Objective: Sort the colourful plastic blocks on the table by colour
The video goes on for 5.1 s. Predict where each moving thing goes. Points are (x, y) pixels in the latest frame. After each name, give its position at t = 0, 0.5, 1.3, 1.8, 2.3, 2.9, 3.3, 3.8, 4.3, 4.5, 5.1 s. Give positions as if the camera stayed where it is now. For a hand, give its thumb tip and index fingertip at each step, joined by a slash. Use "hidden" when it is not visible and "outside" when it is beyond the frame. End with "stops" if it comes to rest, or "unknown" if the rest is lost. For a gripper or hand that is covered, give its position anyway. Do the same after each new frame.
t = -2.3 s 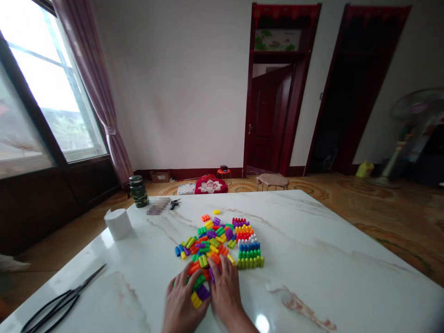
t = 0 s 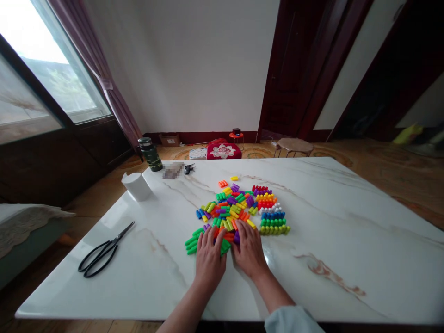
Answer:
pile of colourful plastic blocks: (225, 215) (226, 215) (227, 215) (229, 215) (228, 211) (228, 219) (231, 215) (236, 216) (235, 217) stops
rows of colourful plastic blocks: (271, 211) (271, 211) (271, 211) (271, 211) (271, 211) (271, 211) (271, 211) (259, 212) hidden hidden hidden
left hand: (220, 249)/(225, 230) (220, 249)/(226, 231) (221, 250)/(225, 230) (219, 251)/(226, 230) (221, 222)/(224, 208) (239, 259)/(226, 229) (238, 251)/(222, 220) (225, 230)/(214, 215) (228, 232)/(216, 214) (229, 232)/(216, 213) (217, 226)/(212, 217)
right hand: (234, 240)/(235, 221) (233, 239)/(234, 220) (236, 239)/(233, 222) (237, 237)/(231, 225) (239, 217)/(234, 205) (247, 253)/(239, 237) (288, 207)/(286, 200) (266, 205)/(262, 198) unknown

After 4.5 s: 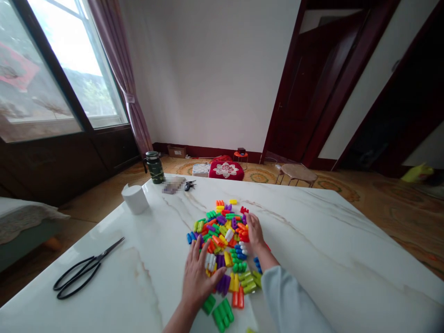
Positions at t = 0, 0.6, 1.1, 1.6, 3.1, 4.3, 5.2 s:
pile of colourful plastic blocks: (225, 250) (226, 252) (221, 245) (214, 240) (208, 241) (204, 256) (198, 235)
left hand: (219, 266)/(209, 242) (208, 257)/(204, 246) (226, 320)/(222, 273) (207, 276)/(206, 256) (198, 271)/(196, 250) (187, 261)/(187, 244) (199, 290)/(195, 261)
right hand: (250, 214)/(245, 213) outside/(263, 288) (223, 286)/(224, 262) (241, 232)/(243, 226) (238, 249)/(244, 236) (226, 259)/(228, 239) (220, 246)/(226, 230)

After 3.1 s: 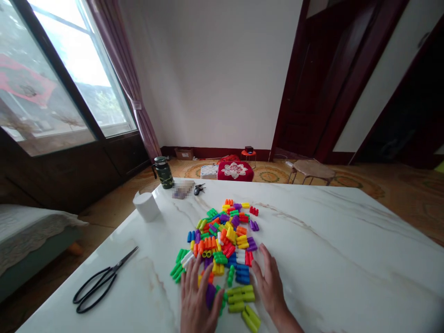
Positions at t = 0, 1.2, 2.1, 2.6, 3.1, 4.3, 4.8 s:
pile of colourful plastic blocks: (222, 250) (219, 269) (211, 244) (210, 251) (211, 248) (213, 248) (213, 252)
left hand: (214, 283)/(211, 261) (202, 274)/(200, 254) (216, 305)/(210, 273) (218, 306)/(213, 277) (218, 293)/(214, 273) (219, 293)/(216, 273) (216, 292)/(214, 263)
right hand: (255, 259)/(261, 243) (243, 272)/(244, 248) (235, 254)/(240, 237) (238, 262)/(236, 250) (237, 269)/(243, 248) outside outside

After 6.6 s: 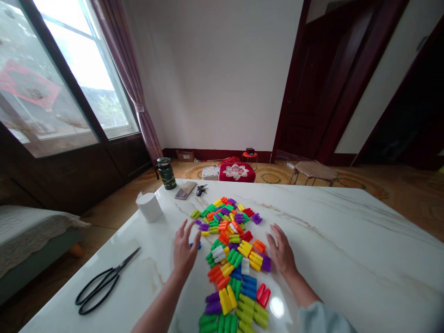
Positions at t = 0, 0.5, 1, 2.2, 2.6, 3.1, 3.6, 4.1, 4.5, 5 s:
pile of colourful plastic blocks: (232, 257) (232, 246) (234, 252) (243, 260) (244, 256) (245, 249) (243, 251) (248, 260) (247, 263) (245, 256)
left hand: (199, 232)/(196, 222) (198, 213)/(198, 207) (214, 216)/(215, 213) outside/(235, 275) (210, 222)/(203, 215) (231, 199)/(231, 200) (220, 210)/(221, 207) (218, 242)/(215, 229) (240, 315)/(233, 266) (236, 311)/(247, 287)
right hand: (268, 236)/(268, 226) (237, 201)/(234, 199) (238, 218)/(235, 213) (267, 315)/(276, 268) (282, 241)/(285, 229) (279, 242)/(282, 229) (278, 242)/(280, 229) (275, 238)/(278, 228) (279, 261)/(278, 240) (268, 310)/(262, 284)

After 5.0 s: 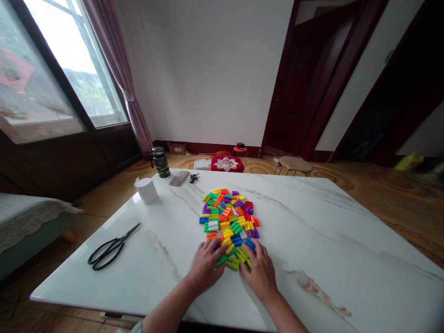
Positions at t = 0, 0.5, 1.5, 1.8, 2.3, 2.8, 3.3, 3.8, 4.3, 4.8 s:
lime green plastic block: hidden hidden hidden hidden hidden hidden hidden (270, 220) (270, 220) (259, 203)
left hand: (221, 262)/(230, 245) (224, 262)/(235, 249) (212, 201)/(207, 195) (219, 201)/(216, 195) (230, 270)/(224, 235) (196, 230)/(196, 219) (212, 230)/(205, 216) stops
right hand: (245, 260)/(242, 244) (243, 259)/(239, 248) (247, 214)/(247, 206) (246, 219)/(248, 210) (250, 218)/(251, 211) (254, 226)/(256, 218) (230, 233)/(221, 226) (272, 218)/(274, 220) (271, 219)/(273, 221) (262, 202)/(263, 204)

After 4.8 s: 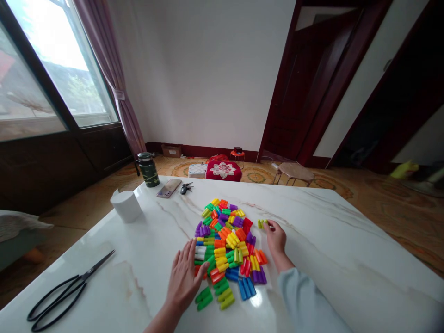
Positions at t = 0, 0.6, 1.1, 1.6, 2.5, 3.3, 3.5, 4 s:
lime green plastic block: (262, 225) (255, 214) stops
purple plastic block: (259, 276) (259, 276) (259, 276) hidden hidden (253, 284) (253, 280) (255, 285)
left hand: (203, 262)/(196, 241) (204, 263)/(197, 241) (206, 263)/(196, 242) (207, 263)/(197, 242) (214, 278)/(210, 251) (213, 274)/(208, 249) stops
right hand: (265, 222)/(265, 223) (261, 218)/(263, 215) (258, 253)/(258, 244) (245, 269)/(248, 257) (231, 289)/(229, 276) (249, 284)/(248, 272) (248, 279)/(247, 268) (252, 285)/(248, 274)

